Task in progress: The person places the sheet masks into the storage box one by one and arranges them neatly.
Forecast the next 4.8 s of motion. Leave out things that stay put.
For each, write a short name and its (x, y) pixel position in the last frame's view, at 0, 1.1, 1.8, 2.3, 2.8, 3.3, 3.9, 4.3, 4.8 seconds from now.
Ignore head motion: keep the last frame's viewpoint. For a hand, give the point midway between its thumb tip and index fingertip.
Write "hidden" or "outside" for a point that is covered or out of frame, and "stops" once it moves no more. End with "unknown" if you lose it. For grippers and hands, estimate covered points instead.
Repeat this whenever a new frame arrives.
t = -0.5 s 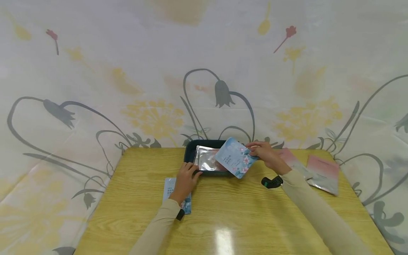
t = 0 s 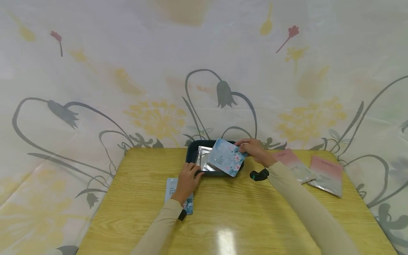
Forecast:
blue floral sheet mask packet: (228, 157) (217, 160) stops
right hand: (238, 146) (225, 151) (225, 155) (233, 159) (247, 163) (259, 164) (274, 162) (286, 161) (300, 160)

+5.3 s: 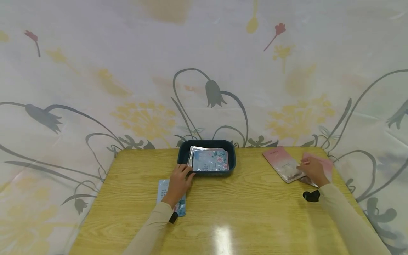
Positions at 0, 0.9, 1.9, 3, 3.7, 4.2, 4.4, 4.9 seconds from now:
pink and silver sheet mask packet: (284, 164) (282, 164) (281, 165) (252, 162) (234, 160) (222, 156) (218, 156) (211, 153)
right hand: (299, 164) (302, 173) (300, 166) (271, 165) (254, 157) (240, 150) (235, 148) (227, 144)

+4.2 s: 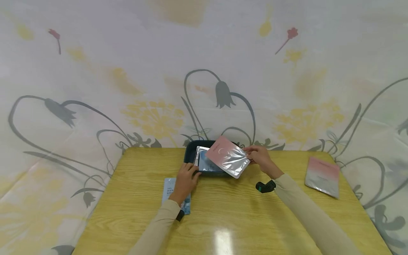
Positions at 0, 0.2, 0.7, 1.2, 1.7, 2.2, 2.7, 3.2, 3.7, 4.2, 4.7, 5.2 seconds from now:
pink and silver sheet mask packet: (228, 157) (224, 156) (218, 154) (214, 158) stops
right hand: (247, 152) (242, 150) (233, 145) (227, 146) (225, 150) (226, 153) (227, 154) (236, 156) (252, 159) (271, 161) (288, 165) (307, 171)

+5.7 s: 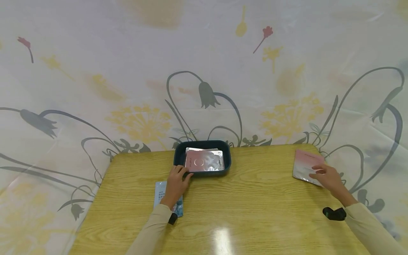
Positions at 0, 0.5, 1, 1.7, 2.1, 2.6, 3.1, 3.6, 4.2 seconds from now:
pink and silver sheet mask packet: (309, 167) (309, 167) (308, 167) (308, 169) (304, 170) (293, 167) (284, 174) (277, 177) (267, 166)
right hand: (311, 170) (323, 179) (316, 181) (322, 178) (321, 175) (308, 170) (301, 175) (293, 177) (285, 167)

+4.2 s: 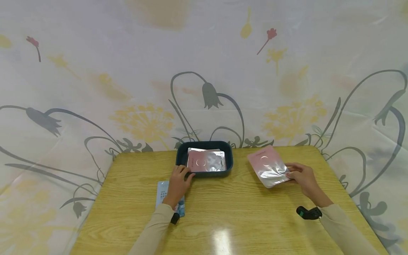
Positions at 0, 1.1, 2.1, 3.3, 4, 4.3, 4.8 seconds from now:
pink and silver sheet mask packet: (269, 166) (244, 158) (219, 153) (208, 160) stops
right hand: (287, 168) (261, 155) (234, 147) (217, 148) (218, 153) (215, 160) (207, 184)

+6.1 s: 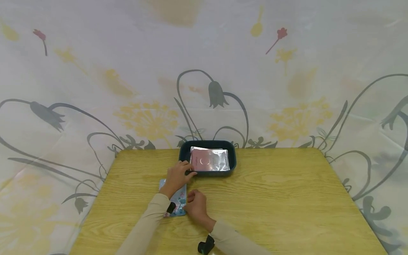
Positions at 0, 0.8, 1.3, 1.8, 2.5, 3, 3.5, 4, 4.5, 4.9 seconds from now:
blue floral sheet mask packet: (173, 198) (182, 208) (197, 211) (212, 211) (226, 207) (232, 202) (236, 194) (233, 176) (227, 161) (221, 157)
right hand: (189, 202) (196, 204) (212, 204) (226, 202) (240, 198) (248, 193) (252, 185) (250, 168) (242, 153) (236, 148)

